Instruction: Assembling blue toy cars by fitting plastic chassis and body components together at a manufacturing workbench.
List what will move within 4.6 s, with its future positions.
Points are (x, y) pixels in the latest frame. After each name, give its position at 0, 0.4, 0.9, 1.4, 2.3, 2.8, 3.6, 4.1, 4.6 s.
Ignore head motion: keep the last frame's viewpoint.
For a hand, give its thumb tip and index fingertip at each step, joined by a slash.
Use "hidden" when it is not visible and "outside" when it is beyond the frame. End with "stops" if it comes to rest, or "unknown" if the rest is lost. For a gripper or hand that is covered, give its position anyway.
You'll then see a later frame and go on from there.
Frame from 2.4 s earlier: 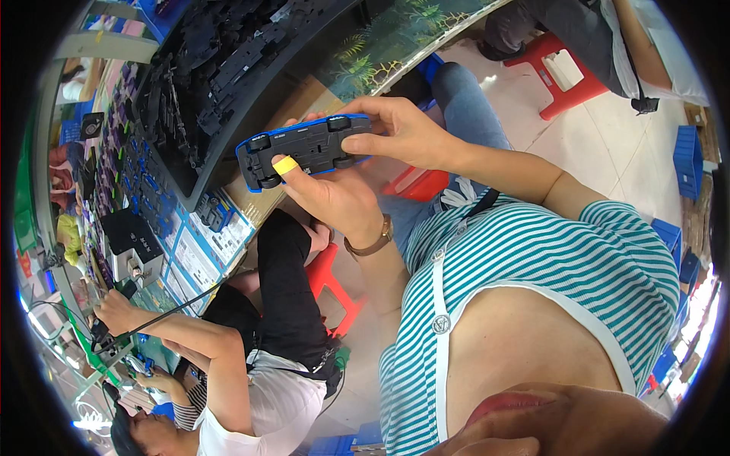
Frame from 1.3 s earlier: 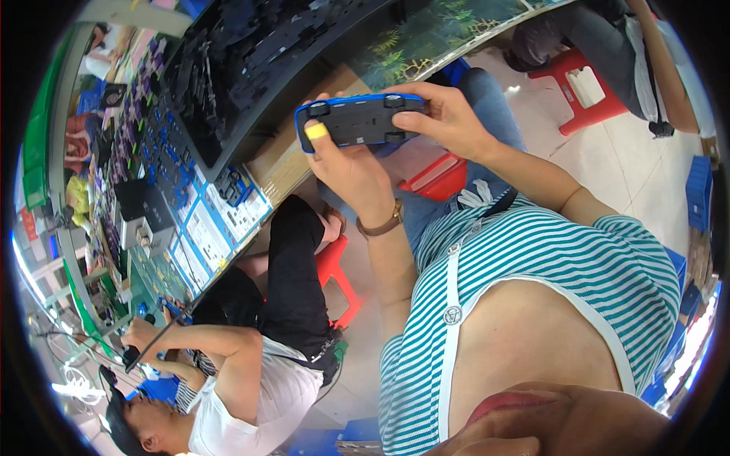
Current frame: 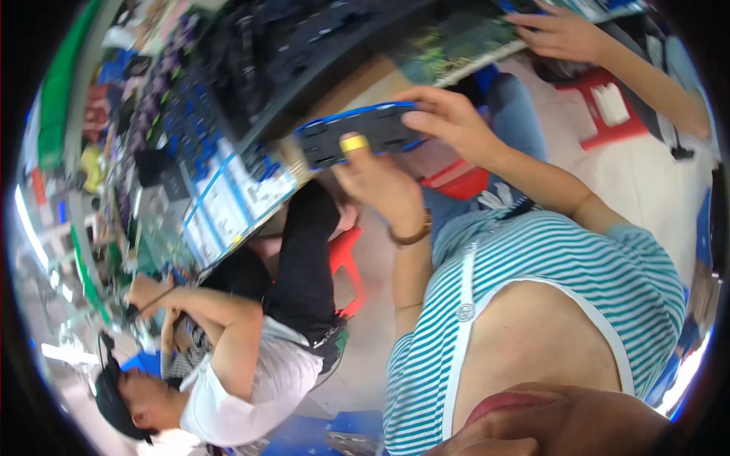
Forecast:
blue toy car with black underside: (359, 135) (237, 194) (227, 184) (233, 167) stops
blue toy car body: hidden (528, 9) (538, 0) (533, 49) (384, 132) (384, 128) (379, 111) stops
black plastic chassis plate: hidden hidden hidden hidden hidden outside (387, 110) (386, 112) (379, 114)
left hand: (350, 137)/(353, 129) (228, 197)/(227, 193) (220, 168)/(221, 171) (366, 131)/(379, 107) (331, 156)/(351, 113) (329, 154)/(350, 108) (325, 154)/(341, 100) (377, 114)/(361, 97) (370, 114)/(355, 96)
right hand: (406, 124)/(392, 102) (439, 113)/(413, 90) (546, 45)/(552, 25) (538, 93)/(555, 45) outside outside (416, 138)/(394, 83) (408, 140)/(394, 88) (407, 140)/(390, 83)

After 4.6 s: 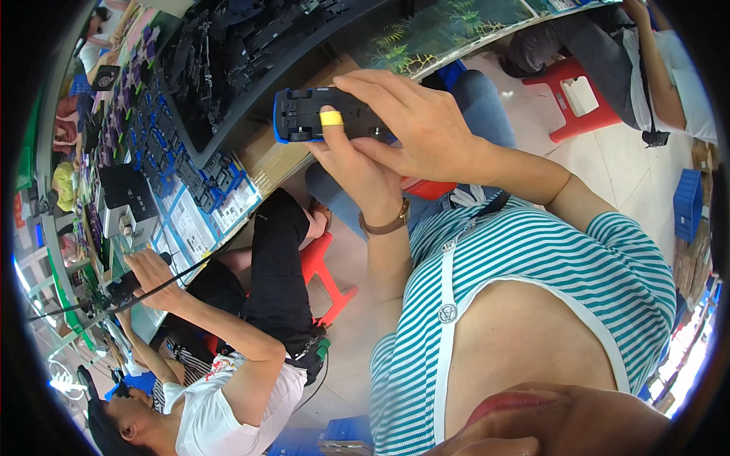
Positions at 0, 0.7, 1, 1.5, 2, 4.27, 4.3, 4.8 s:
blue toy car body: (334, 116) (322, 129) (319, 128) (320, 133) (323, 138) (361, 132) (360, 133) (372, 135)
black plastic chassis plate: (338, 116) (324, 130) (321, 130) (321, 136) (324, 142) (362, 136) (361, 137) (373, 139)
left hand: (329, 117)/(313, 100) (304, 130)/(299, 111) (305, 126)/(299, 111) (306, 136)/(299, 109) (312, 136)/(302, 109) (317, 144)/(328, 114) (315, 145)/(326, 114) (321, 145)/(330, 126)
right hand: (368, 141)/(348, 82) (373, 150)/(359, 100) (376, 147)/(361, 94) (374, 125)/(354, 104) (376, 127)/(356, 106) (411, 129)/(394, 103) (410, 129)/(393, 103) (401, 126)/(385, 105)

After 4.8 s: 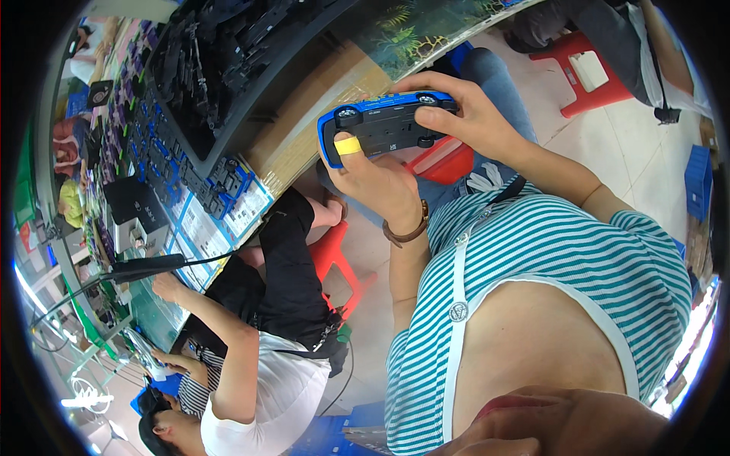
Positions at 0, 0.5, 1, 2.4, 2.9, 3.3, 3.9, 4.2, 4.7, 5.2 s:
blue toy car body: (386, 125) (385, 132) (377, 124) (368, 121) (177, 232) (197, 214) hidden hidden hidden hidden
black plastic chassis plate: (387, 130) (387, 137) (379, 129) (369, 123) (177, 232) (197, 214) hidden hidden hidden hidden
blue toy car body: hidden hidden hidden outside outside outside outside (457, 76) (373, 124) (363, 127)
left hand: (331, 141)/(339, 119) (345, 140)/(347, 117) (345, 133)/(350, 116) (344, 134)/(329, 122) (184, 224)/(172, 228) (171, 264)/(172, 253) (253, 160)/(255, 146) (402, 73)/(441, 49) (315, 141)/(341, 97) (299, 153)/(327, 102)
right hand: (416, 115)/(397, 91) (402, 123)/(393, 102) (398, 133)/(391, 104) (416, 126)/(401, 102) (443, 104)/(419, 82) (519, 47)/(516, 31) (509, 36)/(519, 23) (496, 126)/(501, 102) outside outside

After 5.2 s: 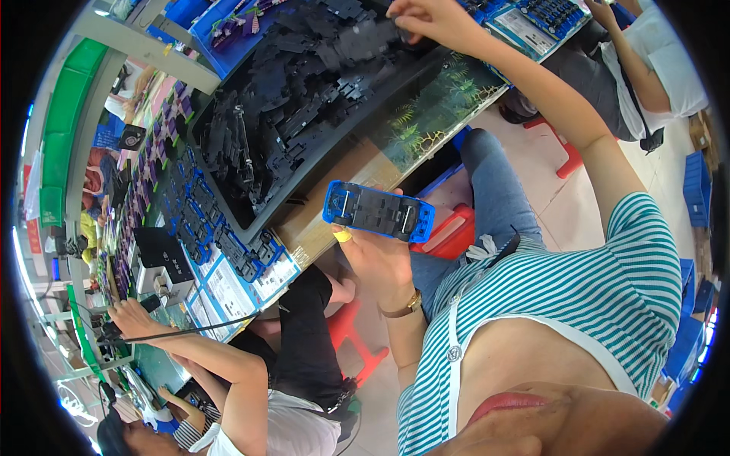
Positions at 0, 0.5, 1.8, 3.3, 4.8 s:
blue toy car body: (379, 212) (363, 214) (421, 235) (385, 200) (370, 205)
black plastic chassis plate: (365, 42) (365, 71) (420, 239) (387, 202) (370, 207)
left hand: (328, 232)/(350, 191) (308, 244)/(329, 195) (346, 216)/(375, 176) (366, 200)/(356, 179) (354, 222)/(342, 213)
right hand: (401, 23)/(396, 12) (392, 77)/(360, 62) (444, 207)/(401, 239) (417, 222)/(395, 180) (402, 209)/(388, 183)

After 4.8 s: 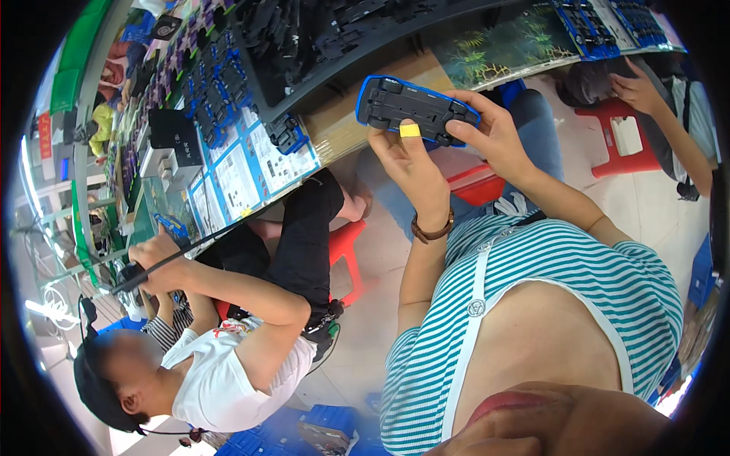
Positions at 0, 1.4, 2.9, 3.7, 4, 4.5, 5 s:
blue toy car body: (417, 112) (255, 145) stops
black plastic chassis plate: (417, 114) (255, 145) stops
blue toy car body: (587, 30) (613, 38) (451, 109) (438, 96) (435, 97) (458, 94) (478, 92)
black plastic chassis plate: hidden hidden outside (427, 103) (426, 106) (401, 121) (398, 117)
left hand: (396, 124)/(384, 113) (238, 142)/(233, 144) (364, 130)/(395, 94) (384, 133)/(394, 90) (413, 109)/(401, 88) (375, 119)/(387, 88) (375, 119)/(370, 92)
right hand: (451, 127)/(442, 98) (586, 64)/(602, 53) outside (418, 135)/(407, 55) (427, 135)/(404, 53) (450, 126)/(435, 97) (448, 133)/(435, 92)

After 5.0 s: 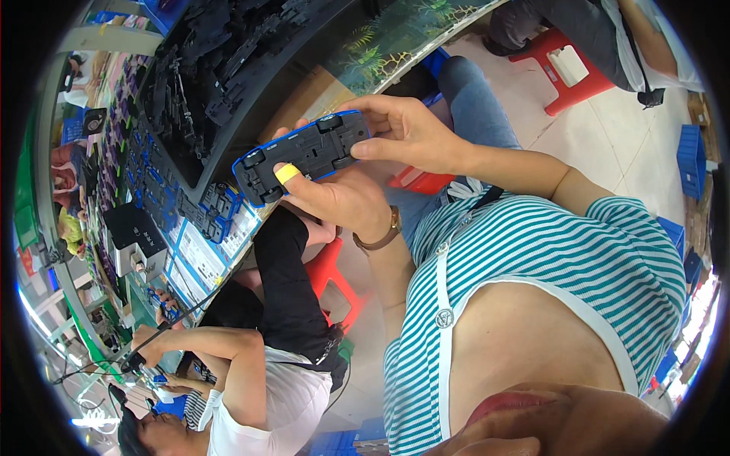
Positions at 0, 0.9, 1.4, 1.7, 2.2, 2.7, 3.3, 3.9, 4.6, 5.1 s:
blue toy car body: (302, 156) (313, 161) (312, 153) (224, 230) (201, 240) hidden hidden hidden hidden hidden
black plastic chassis plate: (303, 158) (314, 164) (312, 154) (224, 230) (201, 240) hidden hidden hidden hidden hidden
blue toy car body: hidden hidden hidden hidden outside outside (341, 137) (320, 149) (334, 155) (375, 165)
black plastic chassis plate: hidden hidden hidden hidden hidden hidden (306, 1) outside (345, 143) (378, 168)
left hand: (278, 174)/(270, 143) (283, 175)/(277, 158) (276, 179)/(271, 158) (225, 236)/(219, 230) (185, 241)/(186, 240) (186, 241)/(176, 226) (290, 169)/(306, 123) (273, 181)/(285, 130) (279, 161)/(322, 113) (303, 145)/(367, 110)
right hand: (359, 153)/(335, 113) (361, 151)/(338, 125) (355, 142)/(338, 123) (345, 166)/(316, 135) (476, 32)/(477, 13) (496, 40)/(506, 32) outside outside (392, 103)/(339, 109) (405, 133)/(370, 152)

